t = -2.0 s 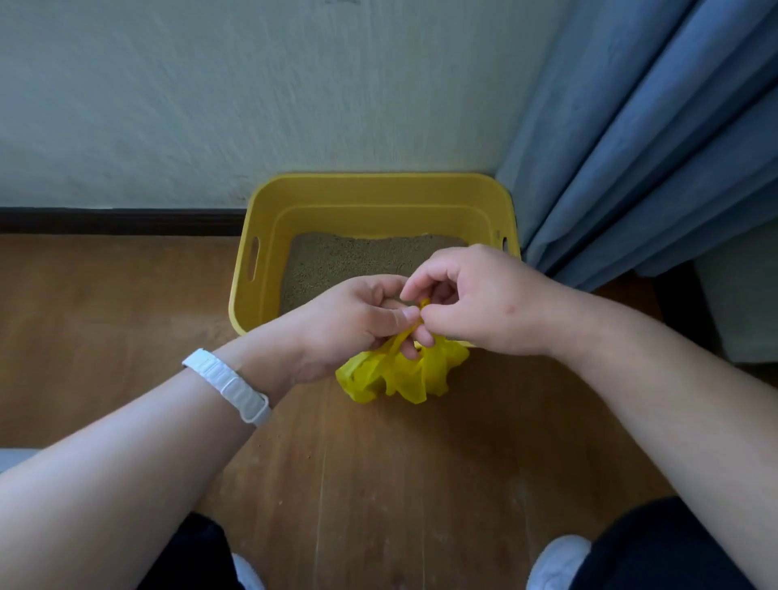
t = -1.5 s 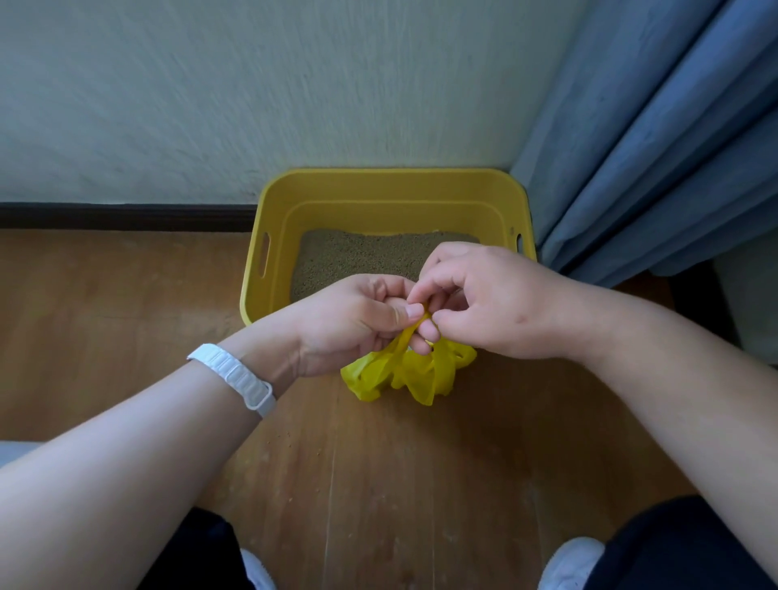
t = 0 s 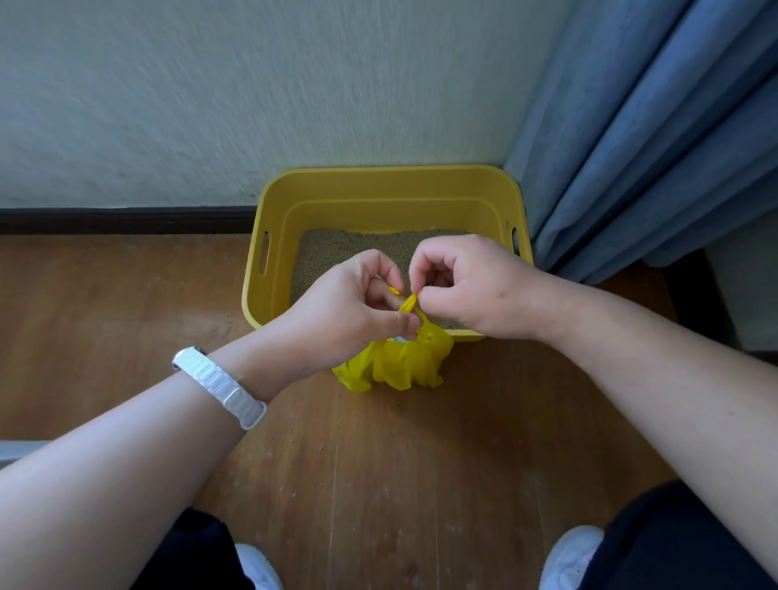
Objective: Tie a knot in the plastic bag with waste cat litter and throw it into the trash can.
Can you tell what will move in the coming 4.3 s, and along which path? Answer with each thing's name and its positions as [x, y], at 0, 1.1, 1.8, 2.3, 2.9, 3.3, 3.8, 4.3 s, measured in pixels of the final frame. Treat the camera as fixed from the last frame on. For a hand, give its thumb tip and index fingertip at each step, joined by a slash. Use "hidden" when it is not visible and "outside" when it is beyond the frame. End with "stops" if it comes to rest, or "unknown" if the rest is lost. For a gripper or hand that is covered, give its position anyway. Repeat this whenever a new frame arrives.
yellow plastic waste bag: [395, 359] [405, 340] [384, 329] [387, 311] [386, 268] [396, 241] [384, 289] [406, 272]
left hand: [416, 326]/[399, 294] [399, 264]/[376, 258] [380, 250]/[360, 239] [334, 231]/[329, 234] [272, 232]/[274, 235] [297, 176]/[296, 182] [404, 199]/[399, 174] [399, 184]/[405, 175]
right hand: [421, 300]/[415, 297] [394, 299]/[390, 285] [378, 258]/[372, 239] [426, 212]/[425, 234] [514, 196]/[510, 219] [480, 122]/[478, 147] [410, 163]/[415, 188] [420, 155]/[426, 175]

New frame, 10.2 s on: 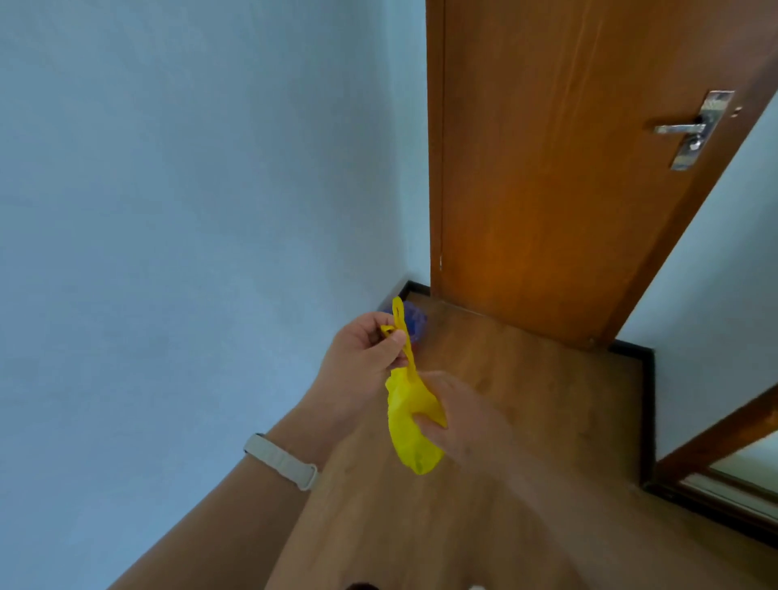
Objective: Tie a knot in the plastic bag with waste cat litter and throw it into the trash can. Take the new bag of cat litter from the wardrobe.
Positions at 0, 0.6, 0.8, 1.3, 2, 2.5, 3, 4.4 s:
yellow plastic waste bag: [410, 417] [399, 284] [378, 243] [368, 205] [395, 204] [396, 251] [395, 303] [386, 217]
left hand: [398, 336]/[402, 337] [403, 239]/[406, 237] [387, 212]/[387, 207] [374, 177]/[374, 173] [392, 184]/[393, 179] [394, 235]/[395, 230] [394, 295]/[395, 292] [394, 193]/[394, 196]
right hand: [414, 416]/[409, 378] [405, 302]/[407, 284] [389, 270]/[393, 251] [375, 229]/[378, 219] [396, 225]/[395, 217] [398, 263]/[400, 264] [402, 308]/[402, 305] [422, 183]/[430, 182]

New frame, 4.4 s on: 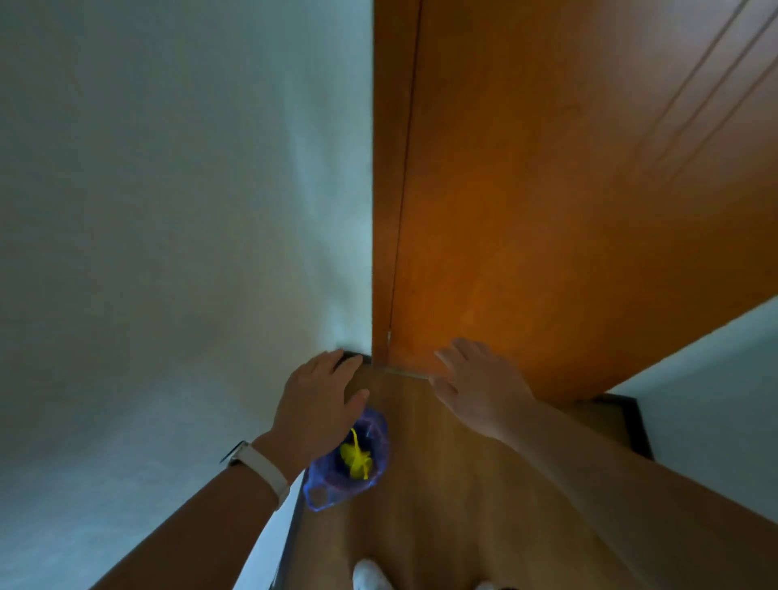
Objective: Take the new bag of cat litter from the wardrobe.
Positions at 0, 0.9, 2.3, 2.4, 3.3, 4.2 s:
left hand: [362, 392]/[353, 372] outside outside outside outside outside
right hand: [431, 370]/[435, 343] outside unknown

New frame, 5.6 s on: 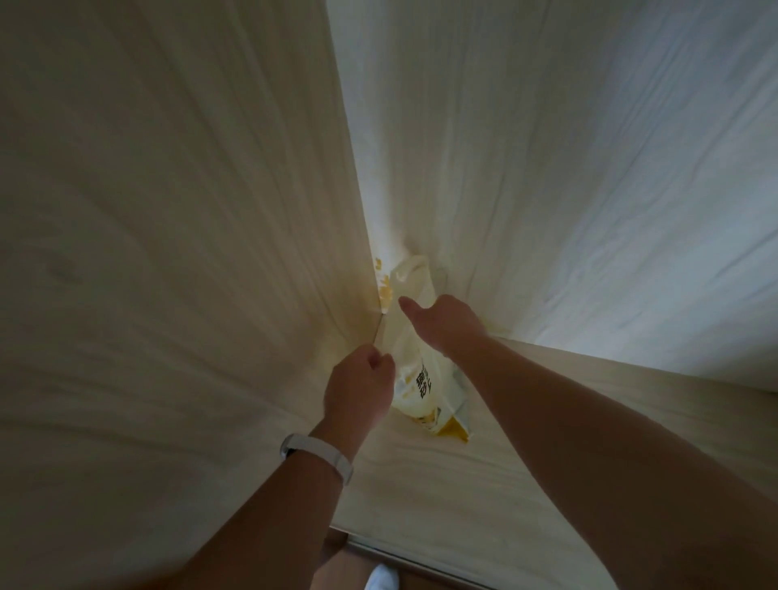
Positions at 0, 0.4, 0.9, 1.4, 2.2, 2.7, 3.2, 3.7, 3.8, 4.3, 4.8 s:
cream printed cat litter bag: [417, 362] [419, 363] [433, 384] [481, 467] [466, 510] outside outside outside outside outside outside
left hand: [382, 355]/[379, 378] [367, 362]/[368, 392] [411, 399]/[411, 421] [445, 459]/[446, 498] [418, 499]/[422, 541] [393, 543]/[412, 582] outside outside outside unknown
right hand: [403, 299]/[432, 320] [439, 330]/[447, 344] [489, 421]/[498, 444] [521, 512]/[540, 545] [554, 483]/[581, 520] [481, 564]/outside outside outside outside outside outside

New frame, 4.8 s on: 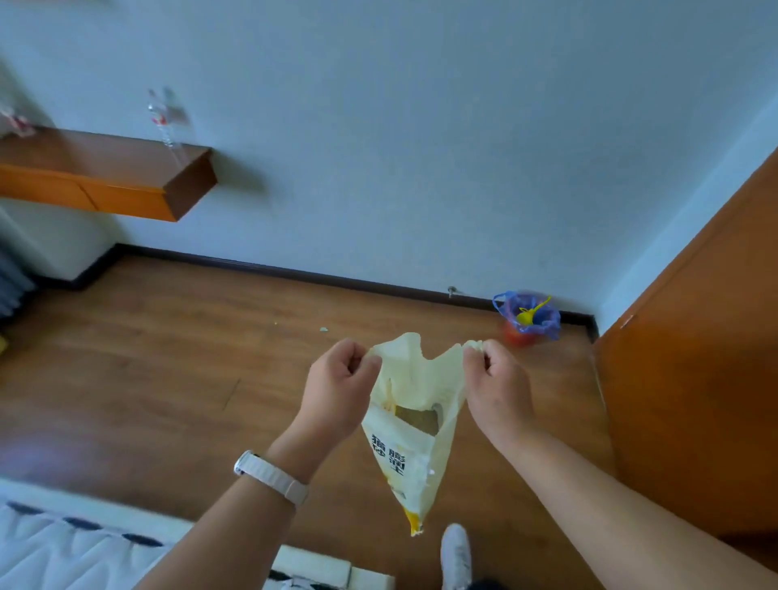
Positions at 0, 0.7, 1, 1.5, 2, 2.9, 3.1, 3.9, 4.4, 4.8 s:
cream printed cat litter bag: [411, 432] [373, 309] [368, 269] [282, 257] [127, 224] [17, 206] outside outside outside outside
left hand: [371, 356]/[365, 373] [333, 280]/[336, 290] [321, 245]/[325, 251] [240, 230]/[245, 234] [88, 200]/[94, 205] outside outside outside outside outside
right hand: [471, 347]/[487, 377] [385, 273]/[403, 280] [369, 231]/[387, 235] [288, 218]/[306, 220] [140, 196]/[161, 201] [2, 186]/[24, 186] outside outside outside outside

